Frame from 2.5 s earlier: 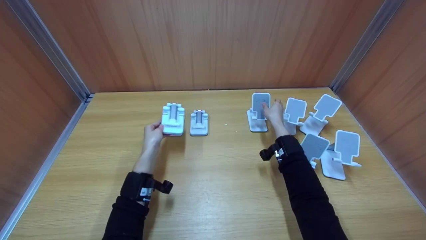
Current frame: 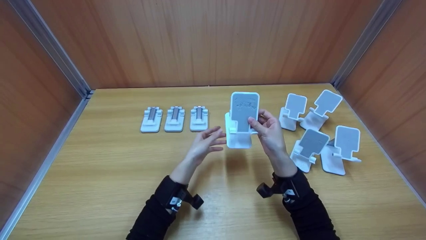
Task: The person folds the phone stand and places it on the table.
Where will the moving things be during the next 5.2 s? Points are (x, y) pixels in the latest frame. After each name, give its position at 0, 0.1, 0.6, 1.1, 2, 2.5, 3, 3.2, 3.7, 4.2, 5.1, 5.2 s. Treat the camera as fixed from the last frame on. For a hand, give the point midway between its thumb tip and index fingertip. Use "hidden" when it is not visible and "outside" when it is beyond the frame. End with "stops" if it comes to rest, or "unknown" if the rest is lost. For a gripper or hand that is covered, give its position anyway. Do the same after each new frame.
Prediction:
white folding phone stand: hidden (241, 122) (239, 127) (239, 128) (240, 132) (241, 131) (238, 130) (237, 131) stops

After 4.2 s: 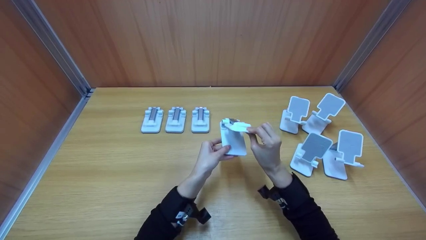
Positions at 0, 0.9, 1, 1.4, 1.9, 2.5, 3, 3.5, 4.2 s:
white folding phone stand: (234, 135) (236, 135) (236, 134) (235, 133) (236, 132) (238, 133) (237, 133) (236, 134) (199, 130)
left hand: (225, 143) (226, 141) (227, 141) (226, 140) (226, 139) (225, 137) (226, 139) (225, 140) (189, 136)
right hand: (245, 131) (241, 139) (244, 136) (247, 128) (242, 135) (243, 135) (241, 137) (240, 139) (291, 132)

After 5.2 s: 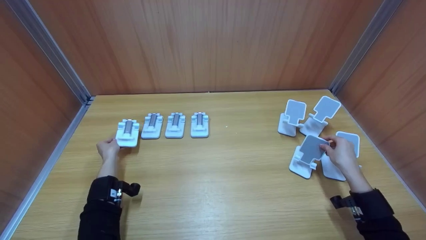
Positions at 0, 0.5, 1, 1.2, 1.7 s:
white folding phone stand: hidden (306, 157) (281, 166) (276, 166) (261, 152)

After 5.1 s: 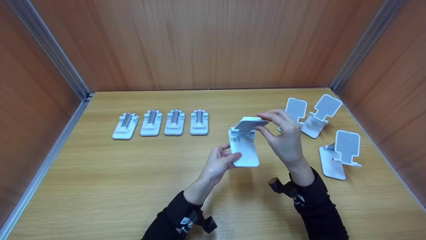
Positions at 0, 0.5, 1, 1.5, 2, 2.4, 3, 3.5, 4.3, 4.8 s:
white folding phone stand: (245, 141) (244, 143) (243, 145) (242, 146) (240, 146) (238, 144) stops
left hand: (236, 150) (236, 151) (235, 151) (234, 151) (231, 150) (230, 148) (228, 146) (226, 142) (227, 138) (227, 143)
right hand: (253, 122) (252, 126) (255, 130) (254, 135) (249, 141) (247, 145) (254, 131) (244, 139) stops

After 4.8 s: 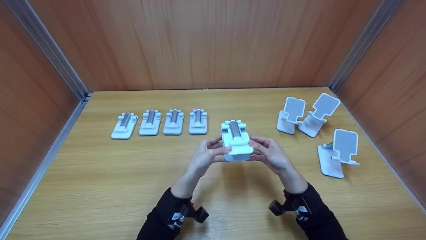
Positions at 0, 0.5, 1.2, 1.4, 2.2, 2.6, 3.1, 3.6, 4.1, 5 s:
white folding phone stand: (236, 140) (234, 142) (207, 154) (200, 157) (198, 159) stops
white folding phone stand: (291, 115) (291, 115) (291, 115) (291, 115) (290, 115) (282, 113) (259, 121) (248, 130) (247, 131) (248, 137)
left hand: (226, 142) (223, 147) (196, 158) (190, 160) (187, 165) (188, 159) (217, 144) (236, 142) (236, 144) (240, 148)
right hand: (244, 141) (242, 144) (289, 107) (299, 107) (294, 114) (283, 110) (267, 119) (255, 129) (252, 131) (254, 128)

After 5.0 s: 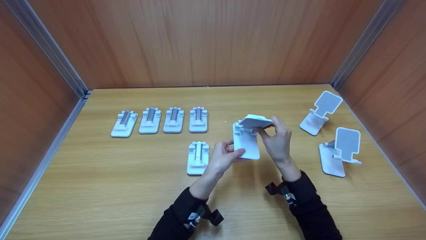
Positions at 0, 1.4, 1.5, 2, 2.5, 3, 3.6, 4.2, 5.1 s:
left hand: (240, 146) (236, 145) (236, 145) (236, 145) (234, 145) (235, 143) (234, 141) (234, 137) (230, 142)
right hand: (255, 126) (253, 127) (252, 129) (248, 137) (246, 144) (253, 130) (248, 135) (250, 134) (252, 137)

